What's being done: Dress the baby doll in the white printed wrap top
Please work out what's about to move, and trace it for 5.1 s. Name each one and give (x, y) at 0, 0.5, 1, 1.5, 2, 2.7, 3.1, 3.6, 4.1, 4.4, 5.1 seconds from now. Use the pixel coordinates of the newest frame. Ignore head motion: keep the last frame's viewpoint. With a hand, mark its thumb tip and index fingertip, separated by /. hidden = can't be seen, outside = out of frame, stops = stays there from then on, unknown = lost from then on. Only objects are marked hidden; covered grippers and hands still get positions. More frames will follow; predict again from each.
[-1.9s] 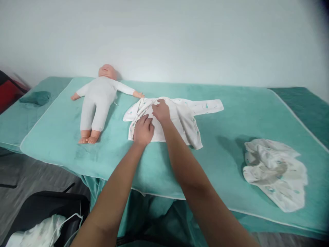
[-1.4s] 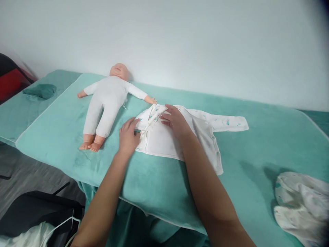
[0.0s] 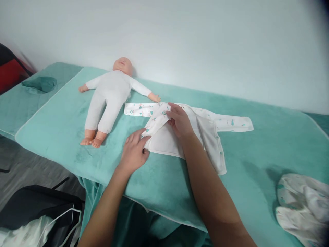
white printed baby top: (180, 132) (179, 132) (180, 132) (180, 131) (181, 132) (180, 131) (180, 131) (180, 131) (180, 131) (179, 131) (173, 132)
left hand: (144, 149)/(152, 138) (141, 141)/(143, 141) (139, 139)/(139, 139) (144, 142)/(145, 135) (137, 138)/(138, 142) (136, 136)/(137, 142) (136, 136)/(137, 142) (135, 136)/(135, 142) (132, 139)/(135, 132) (134, 139)/(138, 135) (81, 131)/(82, 124)
right hand: (167, 112)/(167, 104) (166, 113)/(164, 109) (171, 107)/(170, 100) (164, 113)/(162, 110) (165, 111)/(165, 105) (159, 115)/(156, 110) (159, 113)/(158, 108) (160, 114)/(159, 108) (153, 120)/(150, 109) (149, 121)/(148, 111) (138, 100)/(142, 95)

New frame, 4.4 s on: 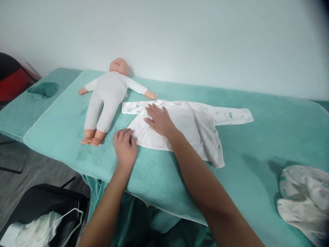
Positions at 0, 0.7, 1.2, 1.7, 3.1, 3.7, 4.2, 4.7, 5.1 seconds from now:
white printed baby top: (176, 127) (171, 128) (171, 128) (171, 128) (171, 128) (166, 128) (168, 128) (168, 127) (173, 128)
baby doll: (111, 91) (111, 91) (111, 94) (125, 94) (180, 122) (184, 121) (185, 122) (184, 121) (184, 119)
left hand: (131, 137)/(135, 132) (80, 131)/(81, 124) (98, 99)/(103, 99) (111, 101)/(114, 94) (154, 114)/(152, 111) (144, 105)/(146, 105) (145, 108)/(147, 111) (154, 106)/(155, 108) (156, 110)/(154, 108)
right hand: (146, 118)/(144, 109) (134, 98)/(138, 94) (117, 72)/(124, 81) (125, 64)/(135, 73) (145, 99)/(148, 96) (159, 103)/(162, 106) (158, 106)/(160, 106) (160, 103)/(158, 101) (212, 100)/(213, 102)

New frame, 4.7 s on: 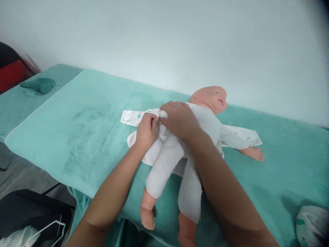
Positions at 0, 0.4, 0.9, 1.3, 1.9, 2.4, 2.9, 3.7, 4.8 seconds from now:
white printed baby top: (170, 142) (174, 143) (177, 144) (179, 145) (189, 148) (185, 145) (185, 146) (183, 142) (183, 142)
baby doll: (189, 139) (187, 134) (187, 130) (184, 140) (182, 141) (181, 141) (187, 145) (179, 143) (164, 138)
left hand: (156, 118)/(157, 121) (158, 122)/(156, 119) (154, 123)/(155, 115) (166, 115)/(172, 108) (194, 174)/(197, 162) (169, 176)/(171, 174) (186, 138)/(181, 141) (226, 125)/(227, 122) (196, 126)/(197, 124)
right hand: (164, 115)/(162, 113) (221, 119)/(221, 120) (215, 121)/(222, 117) (204, 130)/(210, 117) (203, 126)/(207, 118) (202, 127)/(207, 117) (203, 127)/(206, 117) (235, 134)/(230, 142) (272, 130)/(246, 133)

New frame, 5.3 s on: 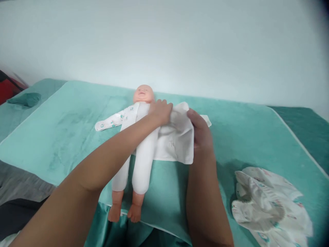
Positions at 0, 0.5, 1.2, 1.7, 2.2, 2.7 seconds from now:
white printed baby top: (150, 133) (144, 132) (144, 131) (141, 129) (143, 128) (145, 127)
left hand: (166, 117)/(170, 110) (140, 101)/(143, 102) (111, 129)/(114, 123) (98, 125)/(96, 123) (90, 124)/(91, 122) (91, 127)/(90, 123)

